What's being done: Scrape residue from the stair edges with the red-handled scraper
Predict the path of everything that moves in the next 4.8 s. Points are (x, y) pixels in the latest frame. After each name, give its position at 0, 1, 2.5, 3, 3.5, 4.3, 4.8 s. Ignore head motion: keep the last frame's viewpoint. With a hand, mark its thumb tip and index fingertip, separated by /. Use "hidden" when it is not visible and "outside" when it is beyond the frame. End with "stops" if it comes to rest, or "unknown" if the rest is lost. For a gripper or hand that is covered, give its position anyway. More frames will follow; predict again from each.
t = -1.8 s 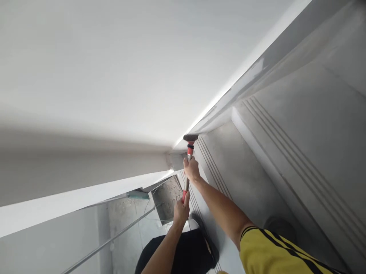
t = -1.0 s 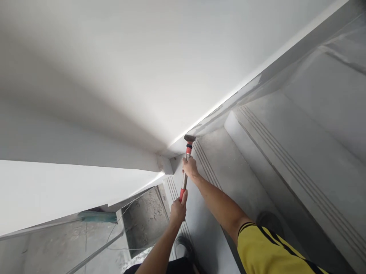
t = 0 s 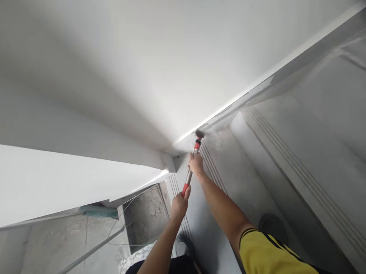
red-handled scraper: (191, 169) (201, 162) (209, 155) (230, 133) (226, 142) (232, 138) (232, 140)
left hand: (188, 185)/(188, 199) (202, 178)/(200, 189) (208, 169)/(207, 178) (220, 163)/(214, 171) (221, 164)/(216, 171) (230, 159)/(225, 168) (235, 156)/(229, 166)

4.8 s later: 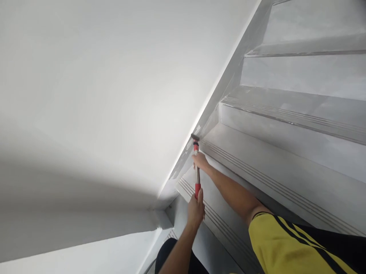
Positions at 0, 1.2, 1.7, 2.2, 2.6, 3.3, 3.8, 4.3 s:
red-handled scraper: (197, 170) (193, 168) (192, 181) (196, 172) (197, 184) (201, 166) (205, 159) (199, 174)
left hand: (201, 182)/(203, 192) (196, 190)/(198, 198) (197, 205)/(192, 203) (196, 189)/(202, 204) (198, 198)/(203, 214) (201, 181)/(205, 196) (205, 171)/(209, 186) (196, 188)/(203, 201)
right hand: (194, 152)/(194, 153) (188, 156)/(189, 155) (191, 165)/(193, 164) (191, 159)/(192, 156) (190, 170)/(191, 167) (194, 154)/(196, 152) (199, 145)/(201, 143) (193, 159)/(194, 157)

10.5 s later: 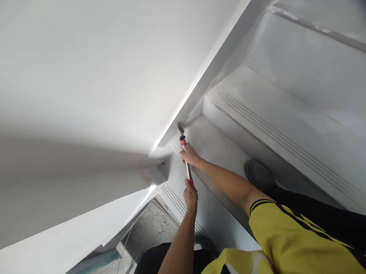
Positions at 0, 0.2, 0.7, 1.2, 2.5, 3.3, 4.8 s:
red-handled scraper: (187, 162) (192, 151) (193, 151) (193, 155) (199, 144) (197, 161) (234, 116)
right hand: (183, 150)/(186, 145) (186, 143)/(189, 139) (188, 138)/(191, 134) (189, 137)/(192, 133) (190, 126)/(192, 123) (188, 141)/(191, 138) (212, 103)/(215, 97)

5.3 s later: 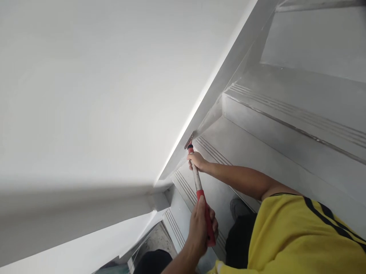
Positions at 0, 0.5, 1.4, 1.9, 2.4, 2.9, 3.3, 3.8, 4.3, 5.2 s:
red-handled scraper: (196, 177) (195, 178) (204, 166) (215, 151) (218, 142) (228, 131) (236, 120) (227, 132) (218, 139) (209, 156)
left hand: (201, 191)/(210, 208) (198, 191)/(207, 210) (213, 178)/(223, 196) (223, 168)/(228, 183) (231, 154)/(237, 169) (241, 136)/(250, 153) (248, 130)/(256, 147) (239, 136)/(249, 153) (222, 156)/(228, 172) (213, 170)/(220, 187)

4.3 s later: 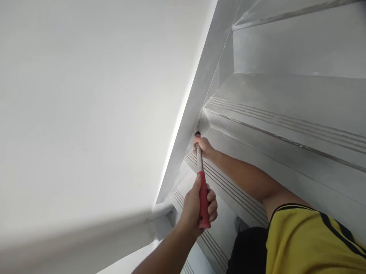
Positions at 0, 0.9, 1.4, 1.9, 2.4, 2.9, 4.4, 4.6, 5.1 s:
red-handled scraper: (200, 161) (195, 180) (188, 190) (194, 182) (198, 172) (204, 175) (216, 156) (220, 155) (223, 153)
left hand: (201, 183)/(210, 200) (195, 199)/(206, 218) (188, 204)/(199, 223) (196, 197)/(204, 215) (207, 190)/(214, 197) (213, 186)/(219, 193) (226, 161)/(236, 174) (231, 162)/(236, 172) (236, 151)/(242, 163)
right hand: (190, 148)/(193, 147) (187, 163)/(190, 162) (183, 168)/(187, 167) (186, 165)/(190, 163) (189, 158)/(193, 155) (193, 158)/(196, 155) (201, 144)/(205, 140) (203, 144)/(206, 140) (207, 142)/(211, 142)

